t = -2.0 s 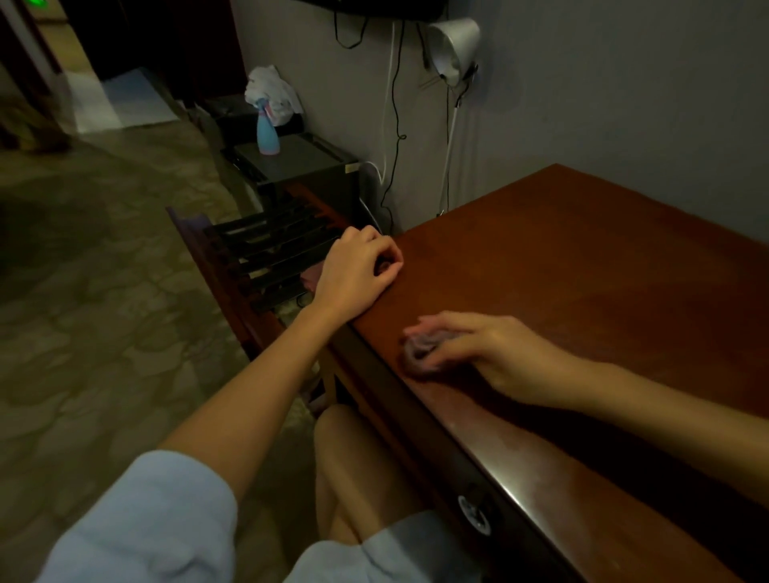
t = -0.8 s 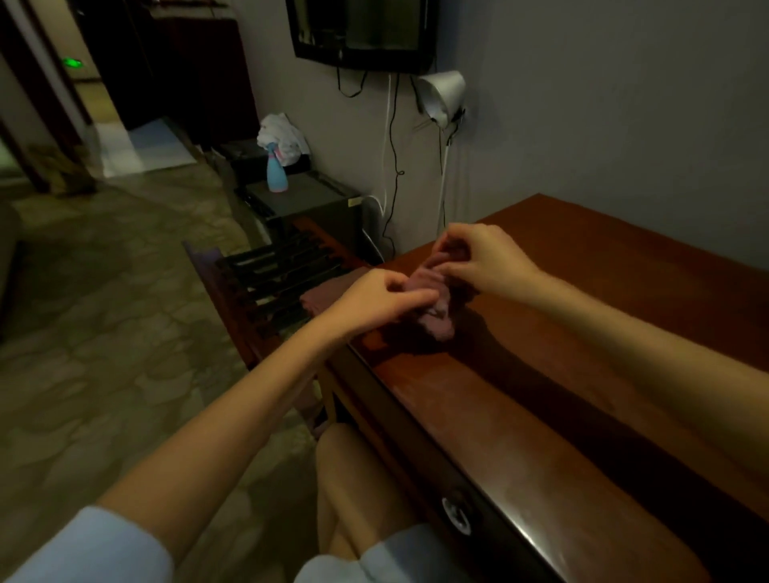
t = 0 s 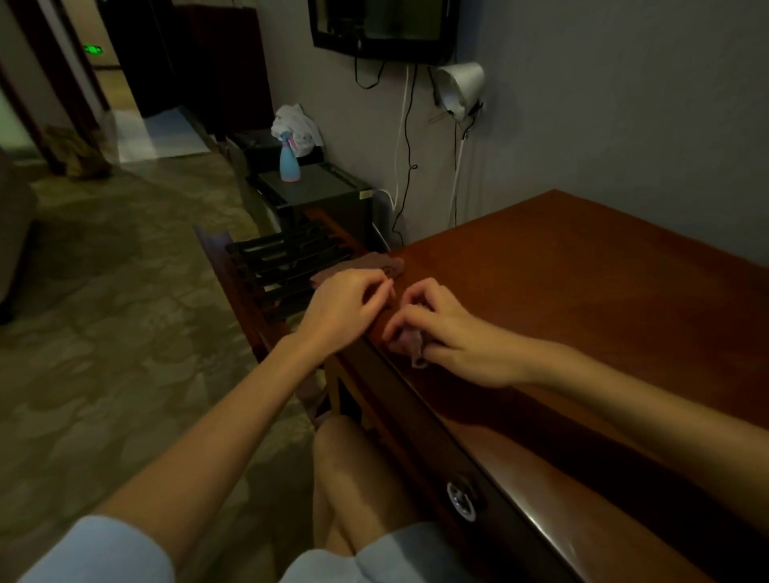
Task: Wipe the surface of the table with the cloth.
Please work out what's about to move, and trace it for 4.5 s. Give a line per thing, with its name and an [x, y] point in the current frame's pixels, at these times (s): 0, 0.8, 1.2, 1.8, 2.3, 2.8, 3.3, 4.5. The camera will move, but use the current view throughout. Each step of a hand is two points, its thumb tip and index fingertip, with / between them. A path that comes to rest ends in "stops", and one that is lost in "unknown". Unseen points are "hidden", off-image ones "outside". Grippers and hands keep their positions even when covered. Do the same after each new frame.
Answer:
small crumpled purple sandpaper: [412, 343] [395, 339] [395, 345] [453, 339] [451, 336] [431, 316] [433, 319] [505, 249]
left hand: [391, 281]/[391, 299] [404, 273]/[393, 287] [404, 272]/[393, 289] [402, 267]/[393, 289] [402, 270]/[394, 286] [389, 268]/[384, 293] [413, 272]/[401, 290] [430, 264]/[426, 286]
right hand: [417, 349]/[388, 337] [382, 312]/[390, 302] [384, 322]/[387, 309] [445, 319]/[453, 307] [438, 330]/[455, 316] [421, 311]/[434, 297] [426, 309]/[440, 295] [502, 240]/[512, 234]

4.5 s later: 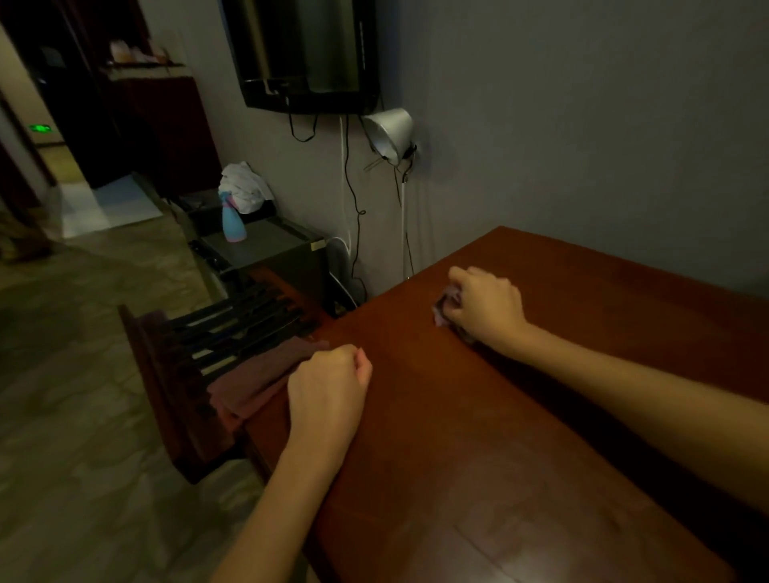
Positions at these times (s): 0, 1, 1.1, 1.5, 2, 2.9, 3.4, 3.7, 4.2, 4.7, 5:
small crumpled purple sandpaper: [449, 310] [545, 348] [462, 399] [529, 353] [516, 346] [603, 275] [575, 247] [532, 282] [600, 268] [605, 252] [529, 305]
left hand: [358, 347]/[357, 375] [381, 343]/[373, 369] [406, 330]/[398, 351] [456, 303]/[450, 327] [473, 310]/[458, 330] [498, 285]/[491, 304] stops
right hand: [444, 300]/[455, 292] [538, 341]/[545, 324] [457, 389]/[451, 355] [523, 345]/[534, 326] [509, 340]/[521, 321] [603, 274]/[621, 265] [579, 242]/[593, 237] [529, 278]/[543, 266] [602, 265]/[617, 258] [607, 249]/[621, 245] [525, 300]/[540, 285]

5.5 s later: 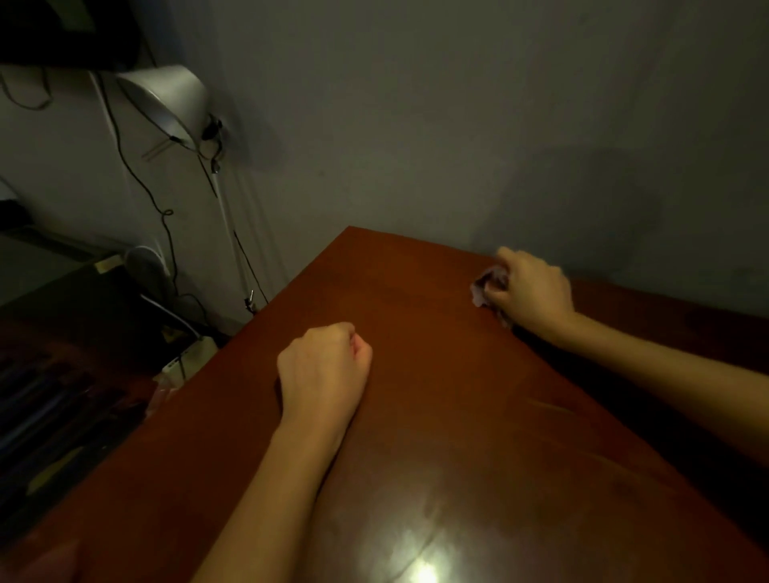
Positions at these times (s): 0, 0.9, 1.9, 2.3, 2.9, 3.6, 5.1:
small crumpled purple sandpaper: [490, 290] [494, 403] [482, 433] [517, 267] [463, 246] [452, 297] [481, 304]
left hand: [355, 330]/[356, 358] [396, 334]/[387, 340] [445, 397]/[473, 376] [357, 410]/[335, 326] [388, 407]/[360, 323] [387, 410]/[362, 326] [347, 370]/[337, 316]
right hand: [489, 287]/[503, 277] [463, 373]/[486, 383] [473, 407]/[440, 391] [501, 282]/[519, 267] [465, 252]/[467, 242] [457, 308]/[456, 304] [481, 314]/[479, 312]

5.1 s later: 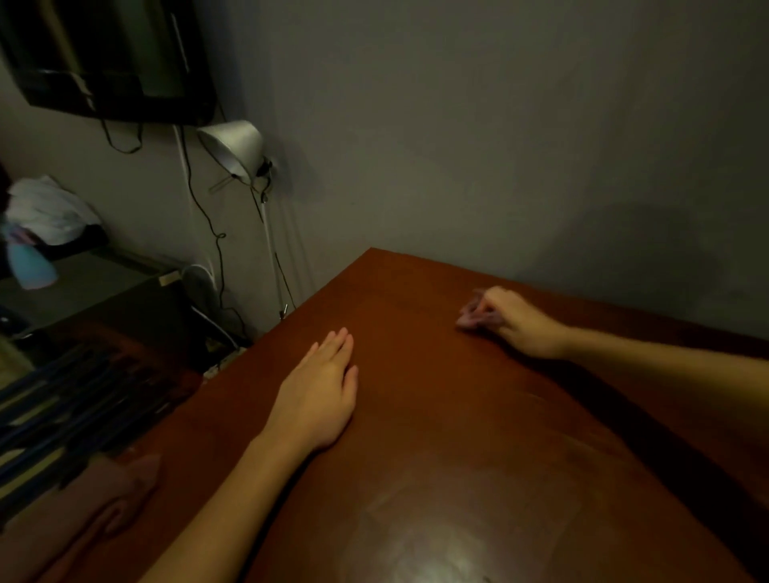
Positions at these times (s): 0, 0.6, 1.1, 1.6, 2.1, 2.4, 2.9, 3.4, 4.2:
small crumpled purple sandpaper: [477, 313] [470, 297] [451, 313] [416, 338] [356, 362] [380, 428] [331, 519] [309, 554] outside
left hand: [358, 353]/[353, 312] [360, 353]/[355, 314] [277, 456]/[278, 451] [282, 449]/[274, 449] [259, 434]/[253, 440] [200, 512]/[189, 563] [178, 501]/[176, 544] [172, 497]/[173, 543] [176, 505]/[171, 550]
right hand: [477, 320]/[477, 320] [475, 300]/[476, 295] [455, 320]/[455, 311] [420, 345]/[417, 332] [357, 370]/[352, 355] [378, 440]/[378, 440] [329, 524]/[324, 556] [315, 554]/[304, 556] outside

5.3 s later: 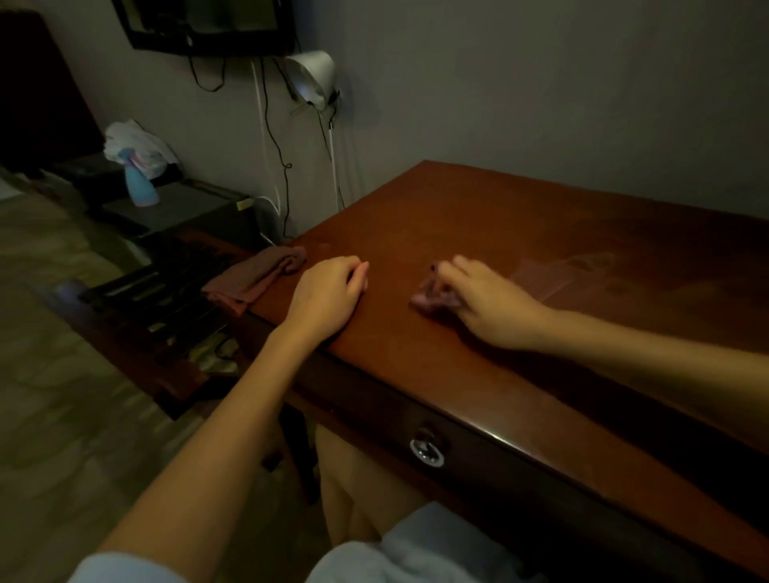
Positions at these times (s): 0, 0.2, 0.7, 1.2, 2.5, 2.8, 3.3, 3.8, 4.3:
small crumpled purple sandpaper: [435, 292] [348, 334] [373, 357] [402, 398] [421, 305] [477, 249] [490, 232] [512, 208] [519, 213]
left hand: [366, 259]/[364, 289] [353, 254]/[355, 282] [357, 257]/[358, 286] [361, 261]/[358, 288] [364, 265]/[357, 286] [368, 263]/[362, 280] [424, 249]/[420, 271] [422, 248]/[416, 265] [423, 249]/[419, 264]
right hand: [427, 297]/[425, 290] [369, 341]/[352, 329] [387, 366]/[376, 351] [428, 411]/[401, 391] [433, 310]/[422, 299] [481, 251]/[476, 242] [497, 234]/[490, 225] [516, 214]/[512, 208] [523, 218]/[519, 212]

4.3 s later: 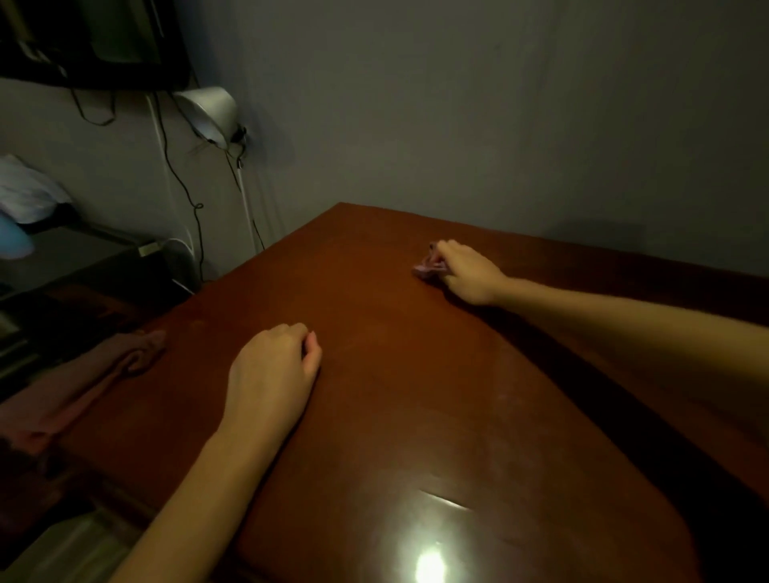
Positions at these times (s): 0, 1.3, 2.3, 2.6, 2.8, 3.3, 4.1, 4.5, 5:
small crumpled purple sandpaper: [431, 264] [444, 253] [415, 244] [481, 222] [466, 225] [482, 231] [512, 243] [459, 263] [460, 274]
left hand: [312, 326]/[310, 343] [388, 271]/[386, 292] stops
right hand: [436, 270]/[432, 264] [452, 260]/[445, 258] [417, 251]/[419, 250] [480, 223]/[488, 225] [467, 219]/[479, 217] [475, 221]/[482, 218] [496, 251]/[513, 255] [450, 267]/[465, 269] [450, 276]/[464, 279]

